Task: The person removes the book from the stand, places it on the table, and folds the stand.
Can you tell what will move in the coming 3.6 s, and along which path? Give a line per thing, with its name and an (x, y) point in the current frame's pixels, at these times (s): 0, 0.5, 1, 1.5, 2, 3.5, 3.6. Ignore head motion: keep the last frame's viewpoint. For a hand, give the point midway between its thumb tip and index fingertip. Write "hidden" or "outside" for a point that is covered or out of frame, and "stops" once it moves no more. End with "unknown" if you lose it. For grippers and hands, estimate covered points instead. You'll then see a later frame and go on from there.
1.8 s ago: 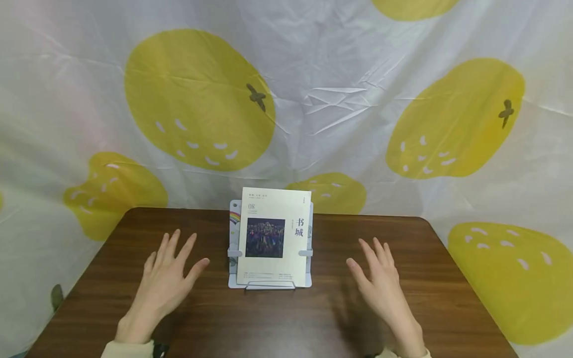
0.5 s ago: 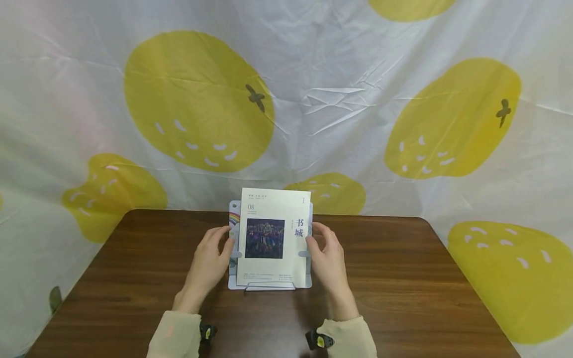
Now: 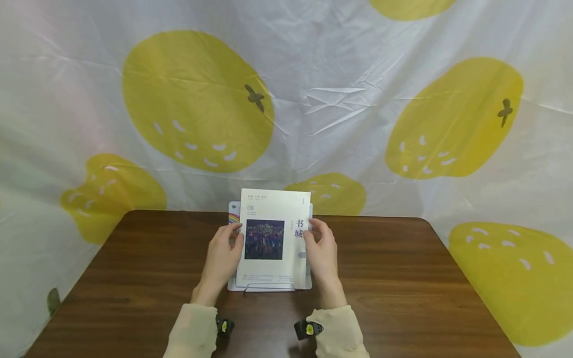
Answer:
white book with dark cover picture: (273, 239) (273, 239) (274, 239) (272, 228) (273, 208) (310, 216) (317, 220)
left hand: (248, 226) (246, 226) (246, 225) (245, 216) (243, 201) (279, 203) (286, 206)
right hand: (310, 222) (309, 222) (309, 220) (308, 212) (308, 196) (345, 203) (351, 205)

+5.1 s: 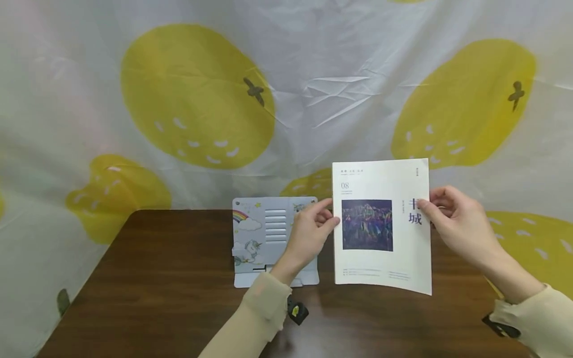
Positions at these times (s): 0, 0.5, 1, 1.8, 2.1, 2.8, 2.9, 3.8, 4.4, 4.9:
white book with dark cover picture: (382, 225) (407, 229) (421, 245) (405, 273) (404, 279) (400, 284) (401, 285) (400, 290) stops
left hand: (337, 208) (357, 211) (371, 226) (364, 252) (364, 259) (361, 265) (362, 266) (360, 271) (356, 274) (364, 271)
right hand: (416, 202) (440, 204) (446, 217) (423, 243) (420, 248) (415, 254) (414, 255) (414, 262) (412, 263) (407, 259)

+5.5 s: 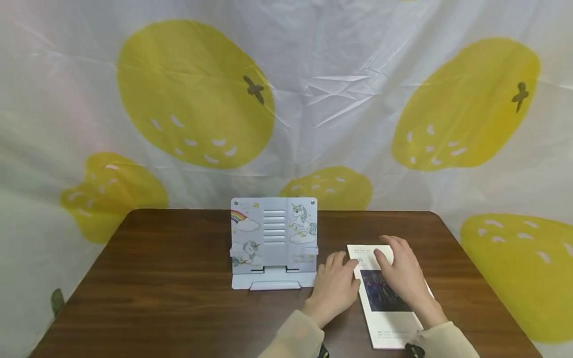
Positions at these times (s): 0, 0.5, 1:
left hand: (357, 265) (323, 244) (288, 231)
right hand: (378, 241) (358, 228) (338, 216)

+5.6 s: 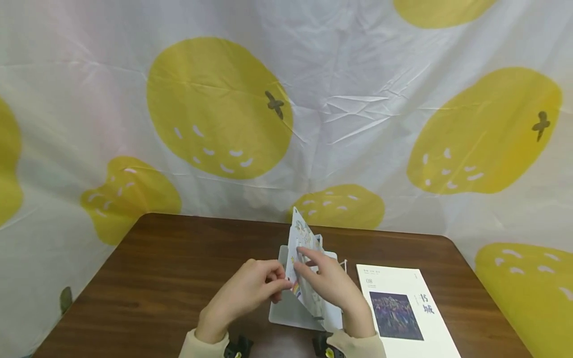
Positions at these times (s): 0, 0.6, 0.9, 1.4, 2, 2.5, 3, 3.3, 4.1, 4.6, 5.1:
pale blue unicorn book stand: (309, 275) (310, 273) (310, 271) (313, 270) (325, 272) (331, 273) (332, 272) (331, 272) (321, 272) (315, 269) (308, 267)
left hand: (291, 281) (298, 277) (292, 271) (300, 267) (304, 264) (309, 269) (310, 283) (310, 288) (309, 285) (293, 249) (284, 237)
right hand: (297, 252) (297, 268) (303, 279) (312, 274) (334, 269) (347, 269) (346, 268) (345, 268) (326, 267) (314, 271) (297, 284)

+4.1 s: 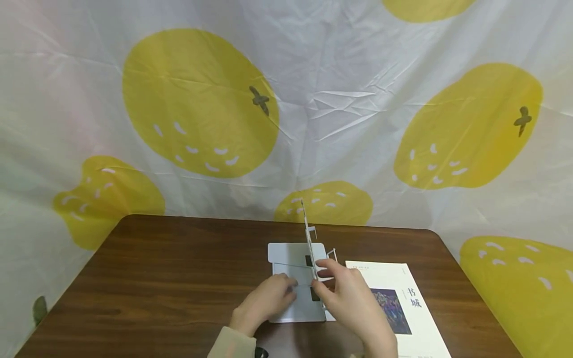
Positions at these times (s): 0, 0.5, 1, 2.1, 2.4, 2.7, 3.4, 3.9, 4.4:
pale blue unicorn book stand: (310, 271) (303, 269) (296, 267) (290, 270) (288, 271) stops
left hand: (299, 284) (281, 249) (272, 237) (262, 251) (258, 253) (256, 255) (253, 260) stops
right hand: (314, 267) (303, 271) (286, 285) (288, 273) (307, 263) (324, 259) (336, 261) (337, 263) (338, 270)

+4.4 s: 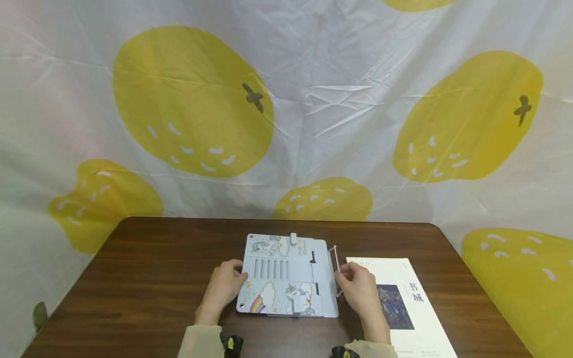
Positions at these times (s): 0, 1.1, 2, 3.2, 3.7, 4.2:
right hand: (338, 268) (332, 268) (321, 272) (323, 279) (323, 278) (319, 264)

